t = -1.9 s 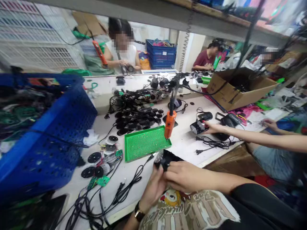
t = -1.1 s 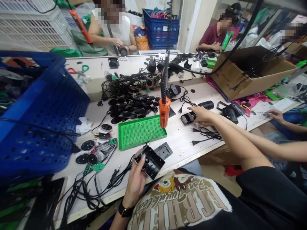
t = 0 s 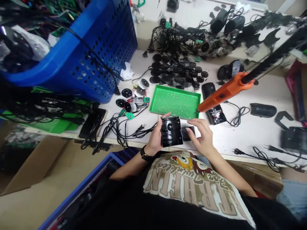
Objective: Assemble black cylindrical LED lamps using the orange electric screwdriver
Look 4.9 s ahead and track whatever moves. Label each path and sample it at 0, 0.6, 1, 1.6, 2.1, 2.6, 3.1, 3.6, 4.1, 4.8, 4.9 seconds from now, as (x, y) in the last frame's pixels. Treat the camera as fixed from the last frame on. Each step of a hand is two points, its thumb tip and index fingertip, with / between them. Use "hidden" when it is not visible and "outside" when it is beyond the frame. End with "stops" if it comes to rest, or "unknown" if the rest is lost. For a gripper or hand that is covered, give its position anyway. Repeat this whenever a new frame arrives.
black half-cylinder lamp housing: (171, 132) (134, 138) (126, 140) (102, 141) (100, 139) (101, 139) (104, 137) (111, 133) (140, 130) (154, 129) (155, 129)
white motor and LED assembly with power cord: (130, 107) (130, 107) (130, 107) (130, 107) (130, 107) (130, 104) (135, 46) hidden (150, 124) (164, 126) (164, 127)
left hand: (161, 116)/(170, 114) (117, 128)/(131, 121) (104, 131)/(122, 123) (73, 138)/(97, 126) (70, 136)/(95, 125) (71, 135)/(95, 125) (74, 133)/(96, 123) (80, 125)/(105, 117) (136, 120)/(133, 112) (151, 122)/(149, 112) (151, 123)/(149, 112)
right hand: (188, 129)/(185, 121) (154, 104)/(152, 102) (138, 83)/(143, 75) (146, 90)/(145, 79) (138, 101)/(137, 95) (129, 107)/(126, 108) (133, 46)/(139, 53) unknown

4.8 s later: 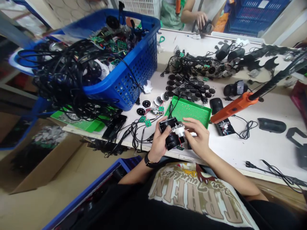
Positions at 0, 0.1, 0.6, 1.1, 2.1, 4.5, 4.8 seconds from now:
black half-cylinder lamp housing: (170, 133) (171, 133) (163, 129) (170, 136) (169, 133) (178, 134) (181, 135)
white motor and LED assembly with power cord: (179, 130) (180, 130) (188, 125) (190, 129) (187, 125) (191, 132) (187, 128)
left hand: (169, 125)/(166, 118) (170, 126)/(166, 118) (151, 116)/(157, 113) (159, 119)/(168, 117) (159, 119)/(165, 116) (182, 120)/(186, 118) (176, 118)/(183, 115)
right hand: (184, 130)/(182, 125) (186, 131)/(183, 128) (192, 128)/(198, 125) (198, 127)/(198, 129) (195, 122)/(192, 124) (189, 131)/(186, 130) (191, 126)/(191, 128)

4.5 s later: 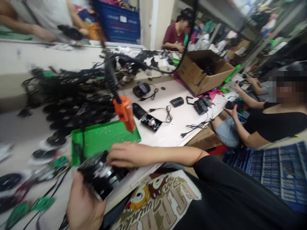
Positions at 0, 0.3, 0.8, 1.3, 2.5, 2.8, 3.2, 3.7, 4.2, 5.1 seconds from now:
black half-cylinder lamp housing: (102, 177) (108, 173) (104, 179) (104, 177) (110, 175) (91, 185) (92, 183) (95, 180) stops
white motor and LED assembly with power cord: (103, 169) (100, 167) (91, 180) (92, 178) (98, 178) (90, 184) (95, 181) (97, 181) (97, 183) (98, 178)
left hand: (92, 159)/(102, 151) (82, 164)/(95, 150) (78, 169)/(95, 157) (78, 168)/(95, 158) (83, 168)/(98, 161) (70, 193)/(78, 161) (89, 182)/(73, 162) (98, 178)/(73, 161) (98, 180)/(73, 163) (93, 177)/(74, 165)
right hand: (110, 163)/(110, 163) (107, 158)/(109, 160) (95, 169)/(99, 171) (95, 167)/(98, 170) (99, 172)/(103, 175) (107, 157)/(102, 151) (106, 167)/(101, 159) (105, 171)/(98, 167) (107, 169)/(100, 165) (101, 174)/(95, 165)

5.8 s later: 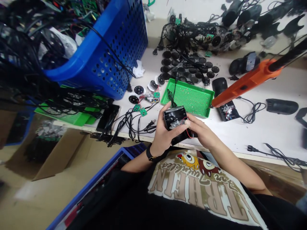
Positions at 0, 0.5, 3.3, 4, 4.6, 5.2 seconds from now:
left hand: (187, 126)/(171, 103) (161, 111)/(171, 102) unknown
right hand: (184, 120)/(177, 114) (182, 120)/(174, 117) (191, 119)/(187, 125) (186, 122)/(193, 123) (189, 121)/(193, 125) (191, 122)/(189, 126)

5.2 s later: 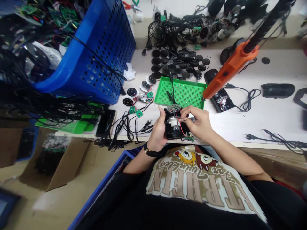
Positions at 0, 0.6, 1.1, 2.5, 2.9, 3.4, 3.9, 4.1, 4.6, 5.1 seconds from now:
black half-cylinder lamp housing: (174, 124) (175, 124) (177, 124) (175, 122) (176, 123) (176, 122) (174, 122) (165, 113) (170, 115) (173, 114)
white motor and LED assembly with power cord: (173, 121) (174, 122) (177, 124) (175, 122) (177, 124) (175, 122) (175, 123) (167, 113) (169, 116) (173, 116)
right hand: (184, 117)/(182, 121) (185, 119)/(182, 124) (183, 119)/(184, 123) (181, 119)/(174, 105) (183, 120)/(177, 107) (191, 103)/(172, 105) (179, 116)/(173, 105) (188, 116)/(177, 108) (195, 120)/(184, 105) (180, 122)/(176, 127)

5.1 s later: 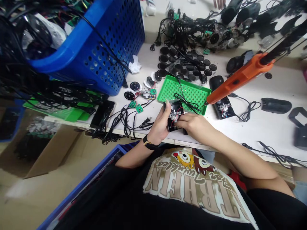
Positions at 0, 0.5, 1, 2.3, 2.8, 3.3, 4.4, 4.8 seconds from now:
black half-cylinder lamp housing: (175, 115) (157, 105) (148, 99) (183, 114) (184, 116) (183, 115) (188, 116) (190, 117)
white motor and LED assembly with power cord: (175, 116) (157, 107) (149, 101) (183, 115) (185, 117) (183, 117) (188, 116) (191, 117)
left hand: (169, 100)/(175, 99) (166, 117)/(161, 95) (160, 113)/(149, 87) (194, 121)/(171, 99) (194, 123)/(174, 101) (195, 122)/(170, 100) (196, 123)/(190, 108) (202, 126)/(196, 114)
right hand: (181, 124)/(176, 128) (176, 123)/(173, 103) (214, 140)/(199, 120) (197, 126)/(196, 131) (198, 126)/(196, 131) (197, 125)/(195, 129) (199, 132)/(195, 126) (235, 117)/(228, 111)

